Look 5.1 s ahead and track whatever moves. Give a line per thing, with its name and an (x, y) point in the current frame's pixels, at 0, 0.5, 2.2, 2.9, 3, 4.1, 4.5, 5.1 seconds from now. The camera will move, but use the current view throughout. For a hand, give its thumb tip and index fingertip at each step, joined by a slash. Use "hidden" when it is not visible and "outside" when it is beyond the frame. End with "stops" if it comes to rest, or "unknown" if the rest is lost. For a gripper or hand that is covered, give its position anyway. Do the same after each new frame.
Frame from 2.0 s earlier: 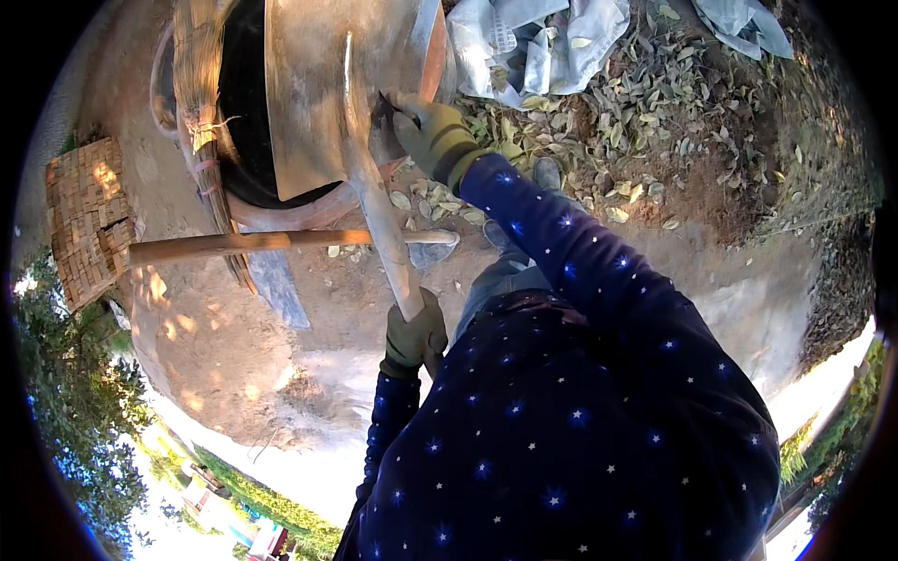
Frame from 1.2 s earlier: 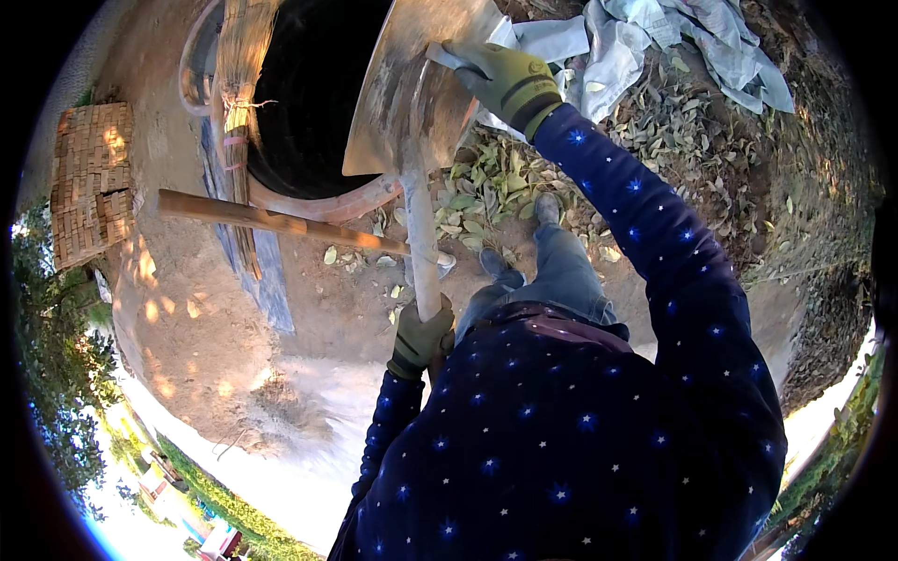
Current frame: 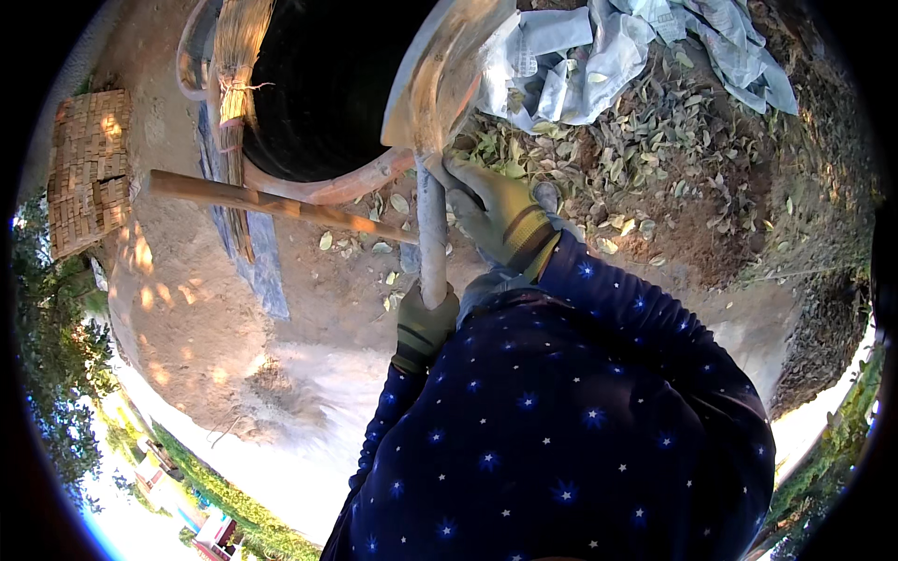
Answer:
metal shovel with wooden handle: (428, 151) (451, 130) (412, 152) (460, 185) (461, 182) (455, 187) (452, 184) (463, 179)
flat metal scraper with wooden handle: (449, 180) (517, 207) (475, 111) (456, 17) (459, 14) (468, 19) (465, 32) (477, 58)
left hand: (453, 291)/(446, 290) (460, 285)/(448, 279) (441, 312)/(442, 310) (422, 317)/(454, 341) (423, 317)/(454, 342) (431, 308)/(461, 338) (432, 303)/(459, 336) (431, 300)/(461, 332)
right hand: (456, 186)/(446, 162) (474, 151)/(473, 133) (480, 119)/(481, 105) (440, 90)/(451, 69) (441, 81)/(450, 62) (449, 109)/(455, 82) (456, 106)/(461, 83) (441, 94)/(442, 89)

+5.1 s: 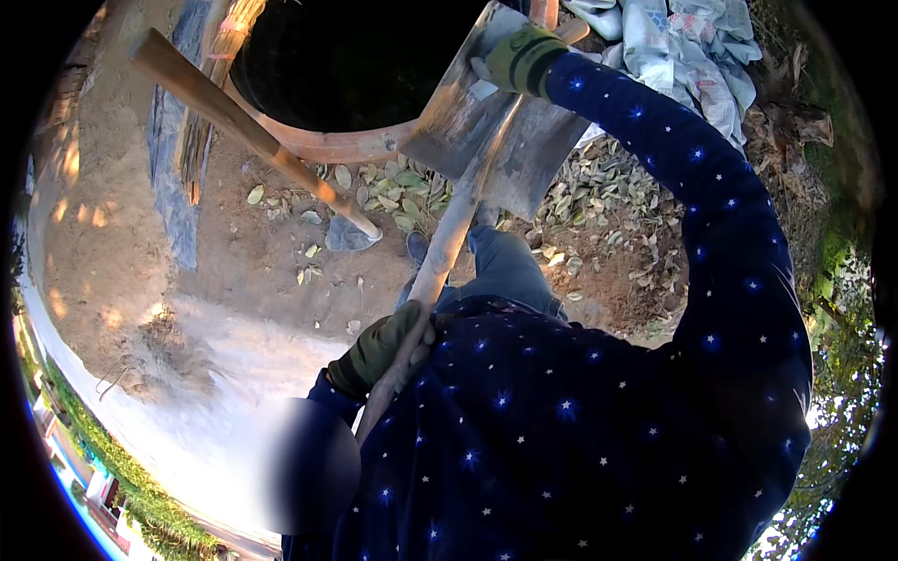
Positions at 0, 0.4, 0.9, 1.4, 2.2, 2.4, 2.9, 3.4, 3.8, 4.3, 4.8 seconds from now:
metal shovel with wooden handle: (473, 178) (467, 171) (476, 171) (466, 166) (469, 168) (479, 168) (472, 165) (475, 161) (476, 158) (476, 159) (487, 160)
flat metal scraper with wooden handle: (519, 65) (476, 94) (527, 63) (472, 105) (492, 91) (534, 71) (499, 91) (483, 96) (498, 85) (489, 99) (529, 68)
left hand: (408, 296)/(431, 335) (407, 297)/(430, 332) (408, 293)/(428, 330) (409, 291)/(430, 327) (414, 291)/(436, 327) (415, 289)/(439, 325) (417, 288)/(441, 323) (420, 284)/(443, 320) (415, 284)/(439, 320) (422, 284)/(442, 319) (422, 281)/(445, 316)
right hand: (469, 84)/(468, 78) (458, 109)/(464, 102) (475, 101)/(479, 90) (462, 115)/(458, 106) (475, 99)/(480, 92) (485, 89)/(493, 86) (470, 95)/(481, 91) (467, 109)/(468, 101) (467, 92)/(483, 90) (462, 105)/(478, 102) (473, 85)/(487, 86)

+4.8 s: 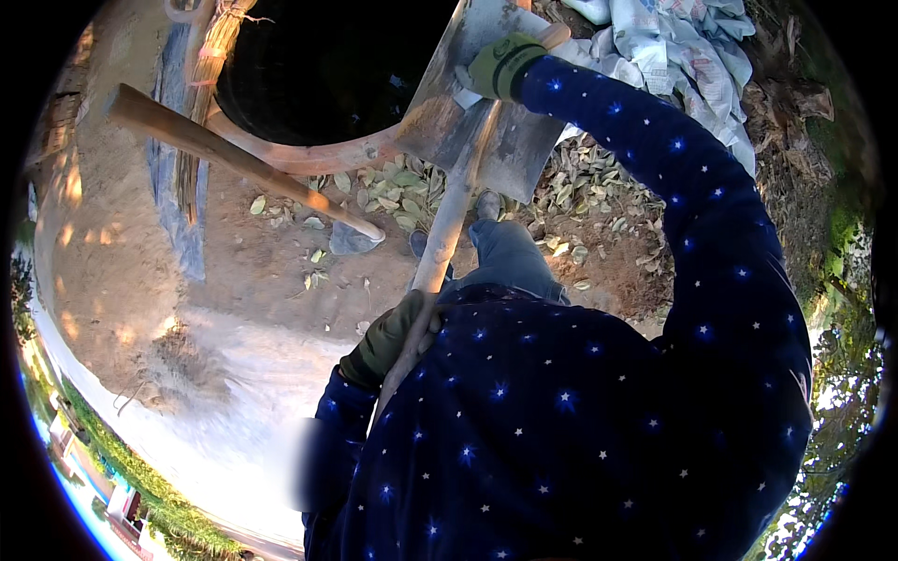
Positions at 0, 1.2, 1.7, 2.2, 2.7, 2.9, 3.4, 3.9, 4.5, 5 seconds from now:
metal shovel with wooden handle: (469, 165) (460, 162) (464, 162) (468, 156) (469, 161) (473, 159) (458, 193) (471, 170) (480, 162) (480, 177)
flat metal scraper with wooden handle: (508, 67) (467, 85) (475, 81) (498, 63) (459, 95) (492, 64) (437, 131) (523, 23) (448, 81) (475, 92)
right hand: (452, 90)/(467, 89) (454, 90)/(452, 82) (456, 91)/(459, 85) (456, 88)/(457, 82) (450, 109)/(449, 104) (465, 84)/(464, 80) (415, 148)/(421, 137) (475, 48)/(476, 39) (429, 112)/(431, 91) (444, 118)/(460, 97)

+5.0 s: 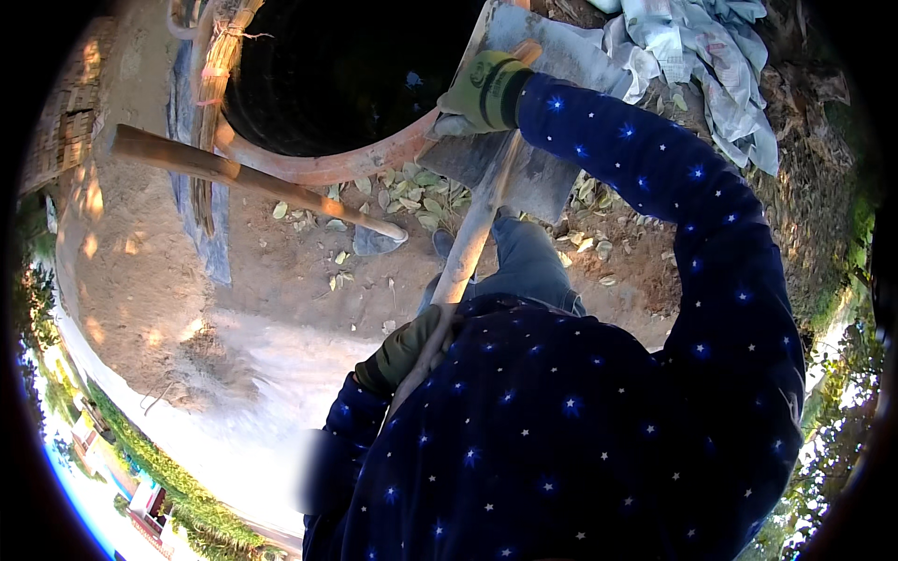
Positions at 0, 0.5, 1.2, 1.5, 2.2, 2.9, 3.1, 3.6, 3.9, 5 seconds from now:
metal shovel with wooden handle: (492, 180) (499, 180) (501, 174) (502, 176) (494, 181) (499, 180) (501, 178) (475, 140) (519, 129) (465, 171)
flat metal scraper with wooden handle: (484, 93) (513, 77) (508, 88) (497, 99) (503, 82) (470, 121) (522, 66) (544, 160) (570, 256) (536, 260)
left hand: (428, 305)/(459, 327) (437, 300)/(454, 334) (443, 301)/(461, 325) (443, 302)/(458, 329) (434, 309)/(457, 329) (437, 300)/(458, 332) (435, 300)/(452, 332) (441, 305)/(437, 315) (462, 313)/(452, 292) (434, 337)/(434, 336)
right hand: (453, 120)/(469, 98) (461, 98)/(480, 81) (465, 112)/(484, 93) (457, 120)/(480, 100) (458, 110)/(484, 89) (432, 141)/(461, 120) (466, 92)/(495, 74) (516, 167)/(543, 162) (567, 242)/(561, 246) (525, 247)/(521, 251)

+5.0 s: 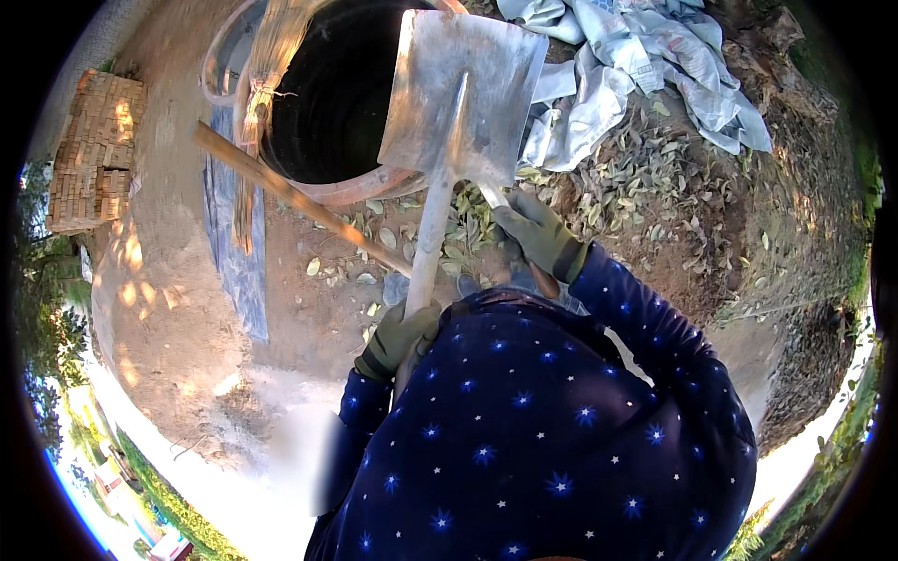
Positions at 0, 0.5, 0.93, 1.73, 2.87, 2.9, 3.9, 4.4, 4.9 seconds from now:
metal shovel with wooden handle: (443, 168) (454, 172) (461, 184) (470, 184) (464, 177) (464, 177) (464, 186) stops
flat metal scraper with wooden handle: (512, 227) (497, 229) (470, 173) (480, 180) (453, 160) (442, 158) (461, 167) stops
left hand: (435, 313)/(437, 316) (449, 300)/(450, 306) (456, 301)/(457, 309) (463, 303)/(467, 308) (466, 298)/(466, 303) stops
right hand: (498, 215)/(499, 224) (494, 242)/(490, 202) (473, 177)/(463, 164) (470, 182)/(468, 172) (452, 160)/(440, 156) (449, 160)/(438, 155) (457, 171)/(458, 165) (449, 167)/(444, 161) (447, 169)/(441, 161)

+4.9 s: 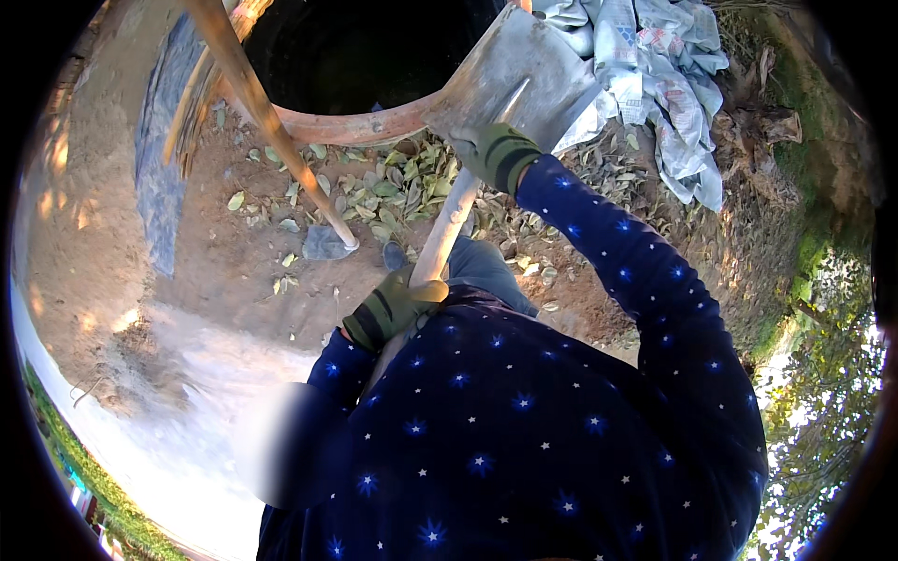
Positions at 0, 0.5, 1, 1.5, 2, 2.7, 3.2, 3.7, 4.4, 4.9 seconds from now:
metal shovel with wooden handle: (470, 167) (473, 165) (474, 160) (476, 160) (477, 159) (474, 151) (477, 149) stops
flat metal scraper with wooden handle: (462, 137) (473, 142) (468, 133) (467, 133) (478, 146) (478, 131) (481, 134) (444, 112) (455, 115) (454, 112)
left hand: (448, 285)/(442, 290) (449, 290)/(444, 293) (443, 291)/(437, 282) (449, 292)/(444, 293) (455, 289)/(448, 300) (455, 281)/(450, 286) (458, 281)/(451, 288) (451, 281)/(449, 285) (315, 328)/(264, 311) (464, 239)/(441, 212)
right hand: (453, 138)/(444, 126) (464, 143)/(460, 136) (464, 141)/(464, 136) (470, 138)/(467, 133) (487, 152)/(482, 143) (479, 141)/(473, 134) (485, 141)/(474, 129) (465, 122)/(454, 114) (475, 123)/(470, 116) (460, 118)/(453, 110)

